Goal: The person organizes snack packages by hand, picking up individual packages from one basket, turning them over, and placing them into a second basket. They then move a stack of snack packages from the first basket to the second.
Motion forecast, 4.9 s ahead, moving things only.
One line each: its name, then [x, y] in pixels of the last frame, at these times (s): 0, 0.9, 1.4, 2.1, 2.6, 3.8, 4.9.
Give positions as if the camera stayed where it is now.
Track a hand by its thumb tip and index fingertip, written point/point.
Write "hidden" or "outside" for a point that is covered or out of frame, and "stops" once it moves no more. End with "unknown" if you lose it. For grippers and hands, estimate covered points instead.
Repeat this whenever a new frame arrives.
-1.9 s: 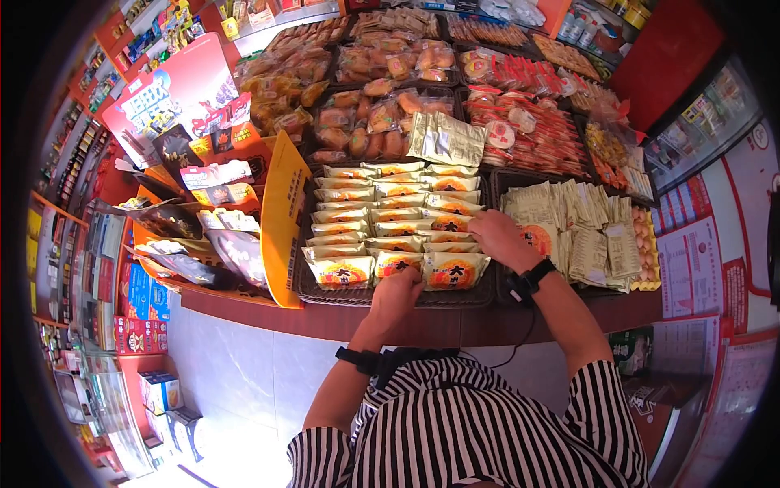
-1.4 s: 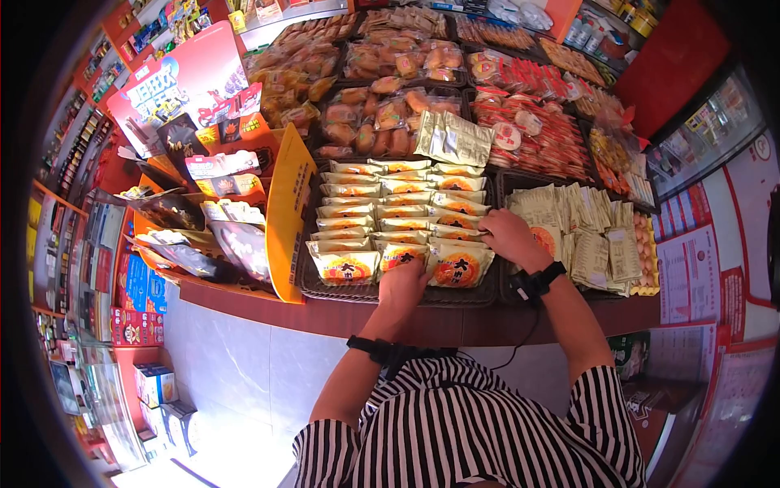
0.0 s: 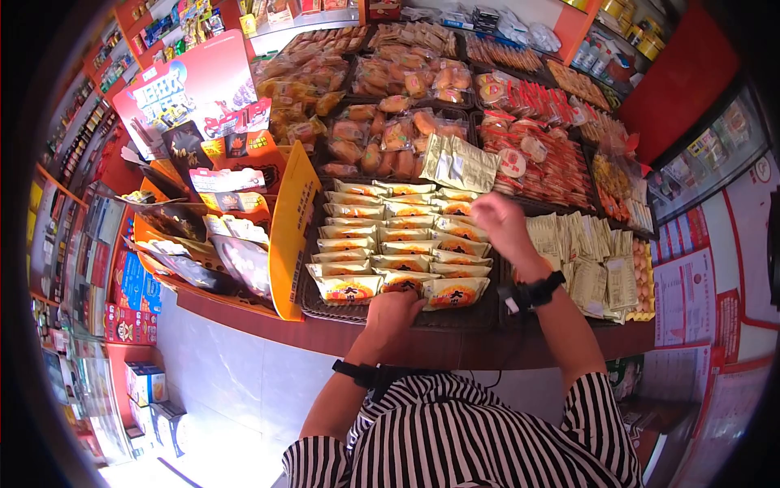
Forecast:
gold rice cracker packet: [470, 166] [496, 160] [429, 347] [409, 287] [398, 300] stops
left hand: [424, 301]/[410, 306] [424, 306]/[414, 307] [383, 322]/[419, 316] [374, 294]/[375, 269] [376, 302]/[370, 290] [388, 295]/[378, 299] [376, 324]/[370, 324]
right hand: [473, 214]/[474, 208] [509, 174]/[508, 173] [468, 347]/[463, 345] [456, 277]/[456, 260] [434, 298]/[433, 295] [460, 231]/[469, 223] [464, 181]/[465, 168]

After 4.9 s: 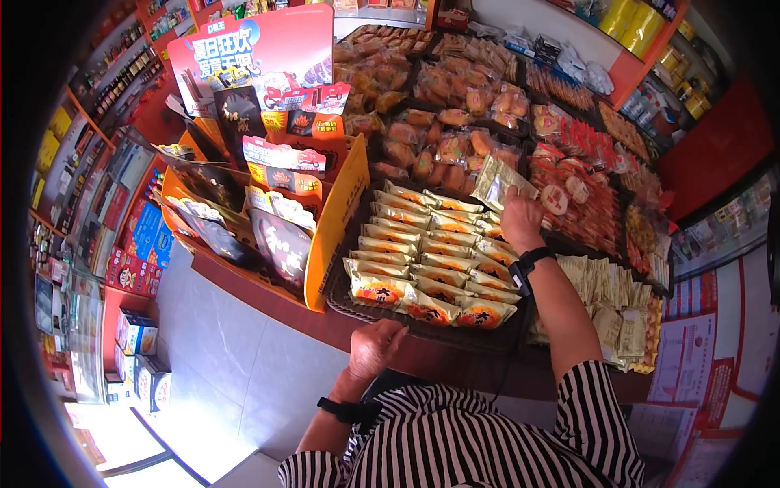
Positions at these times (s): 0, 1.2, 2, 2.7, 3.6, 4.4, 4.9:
gold rice cracker packet: [503, 187] [569, 202] [389, 310] [366, 296] [374, 298] stops
left hand: [404, 332]/[399, 330] [396, 341]/[392, 340] [389, 336]/[391, 330] [354, 317]/[352, 309] [369, 295]/[362, 274] [364, 276]/[351, 255] [359, 283]/[336, 258]
right hand: [510, 208]/[513, 196] [574, 220]/[581, 216] [424, 330]/[428, 322] [394, 301]/[396, 293] [396, 292]/[395, 285] [395, 286]/[392, 282] [401, 285]/[409, 271]

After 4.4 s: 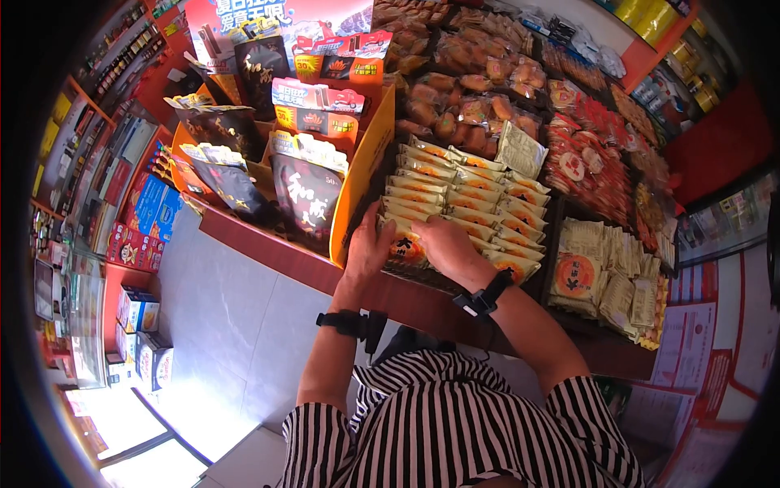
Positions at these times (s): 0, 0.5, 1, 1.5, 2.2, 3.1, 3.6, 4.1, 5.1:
gold rice cracker packet: [522, 150] [522, 150] [517, 145] [521, 146] [569, 223] [496, 252] [524, 271] [512, 281] [502, 278]
left hand: [392, 226]/[377, 205] [386, 232]/[362, 207] [382, 255]/[380, 227] [375, 268]/[379, 253] [453, 265]/[452, 238] [476, 272]/[467, 259] [499, 282]/[505, 265] [481, 287]/[475, 277] [473, 284]/[463, 280]
right hand: [423, 236]/[420, 233] [432, 234]/[440, 219] [507, 160]/[516, 131] [502, 151]/[524, 126] [586, 247]/[590, 218] [530, 296]/[535, 305] [553, 292]/[557, 282] [536, 290]/[536, 287] [526, 284]/[530, 272]

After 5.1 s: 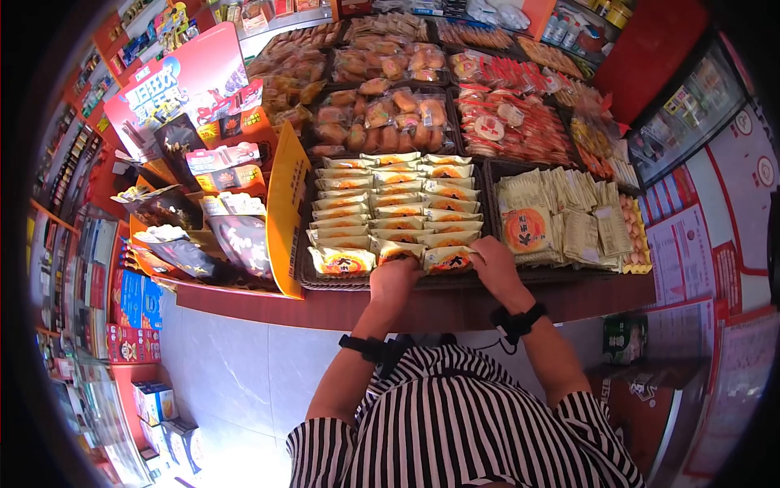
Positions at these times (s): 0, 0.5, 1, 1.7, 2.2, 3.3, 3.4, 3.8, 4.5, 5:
gold rice cracker packet: [581, 235] [581, 235] [581, 235] [581, 235] [581, 235] [583, 233] [582, 232] [586, 231] [596, 239] [616, 265]
gold rice cracker packet: [613, 231] [613, 231] [613, 231] [613, 231] [613, 231] [614, 231] [614, 231] [616, 230] [653, 227] [641, 258]
left hand: [421, 274]/[410, 273] [415, 276]/[412, 273] [414, 282]/[413, 278] [523, 285]/[521, 281] [488, 261]/[470, 234] [584, 270]/[597, 236] [583, 266]/[595, 235] [582, 256]/[594, 231] [600, 245]/[594, 239] [621, 254]/[615, 263]
right hand: [472, 256]/[472, 243] [475, 259]/[478, 241] [536, 288]/[536, 280] [618, 274]/[615, 269] [629, 288]/[628, 284] [624, 249]/[627, 234] [624, 248]/[626, 231] [629, 248]/[626, 231] [664, 226]/[664, 220] [650, 238]/[645, 234]

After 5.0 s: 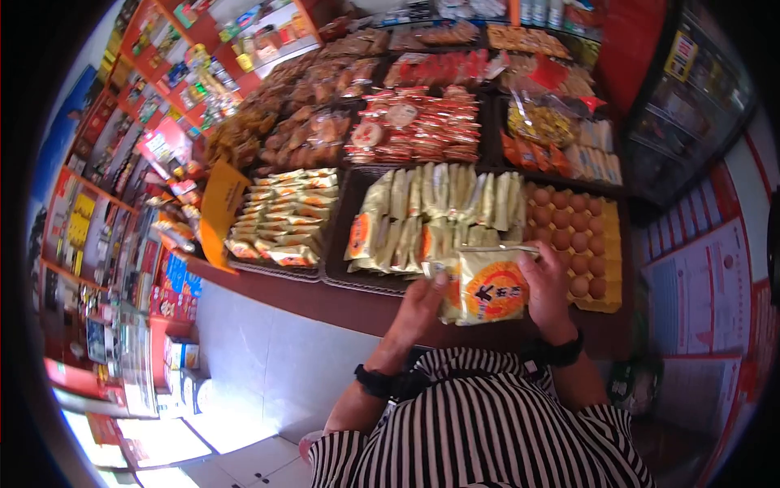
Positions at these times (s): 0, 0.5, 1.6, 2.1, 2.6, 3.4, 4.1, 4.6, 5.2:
gold rice cracker packet: [494, 285] [472, 294] [443, 308] [447, 305] [520, 252] [638, 240] [561, 233] stops
gold rice cracker packet: [361, 235] [361, 235] [361, 235] [361, 235] [361, 235] [364, 232] [339, 238] [342, 231] [554, 246]
left hand: [442, 273]/[455, 285] [476, 305]/[476, 275] [443, 321]/[442, 293] [449, 317]/[449, 291] [402, 246]/[383, 222] [369, 252]/[358, 227] [336, 261]/[326, 237] [337, 252]/[331, 236] [405, 257]/[397, 236]
right hand: [525, 254]/[521, 247] [495, 267]/[496, 255] [460, 327]/[463, 281] [465, 320]/[471, 275] [535, 266]/[540, 232] [649, 252]/[651, 239] [573, 226]/[575, 219] [576, 236]/[585, 221] [574, 267]/[578, 246]

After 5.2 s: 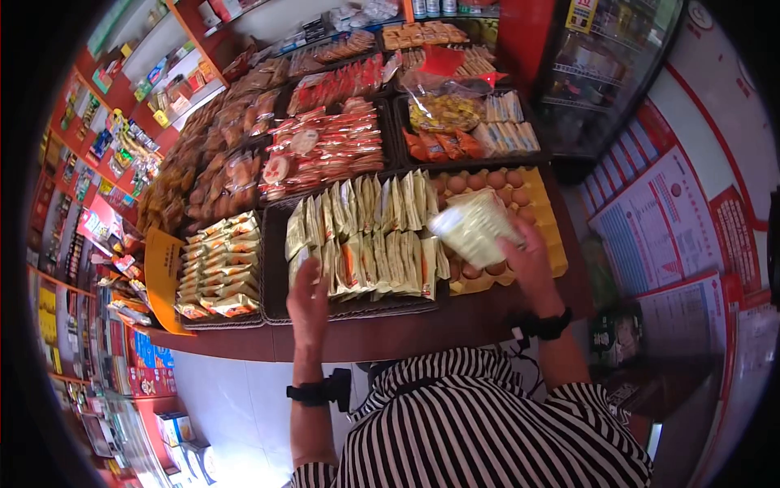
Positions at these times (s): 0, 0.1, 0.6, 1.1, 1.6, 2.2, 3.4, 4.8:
gold rice cracker packet: [475, 227] [521, 198] [533, 207] [539, 213] stops
stack of gold rice cracker packets: [409, 200] [409, 200] [409, 200] [409, 200] [400, 199] [397, 189] [448, 158] [451, 172]
left hand: [328, 279]/[316, 260] [313, 275]/[299, 259] [307, 274]/[293, 257] [311, 232]/[292, 220] [322, 233]/[293, 212] [380, 227]/[384, 192] [360, 229]/[356, 202] [330, 233]/[303, 203]
right hand: [498, 243]/[498, 221] [534, 216]/[539, 195] [525, 227]/[523, 204] [415, 213]/[431, 185] [389, 209]/[416, 173] [390, 207]/[417, 159] [467, 154]/[480, 141] [354, 211]/[377, 168]

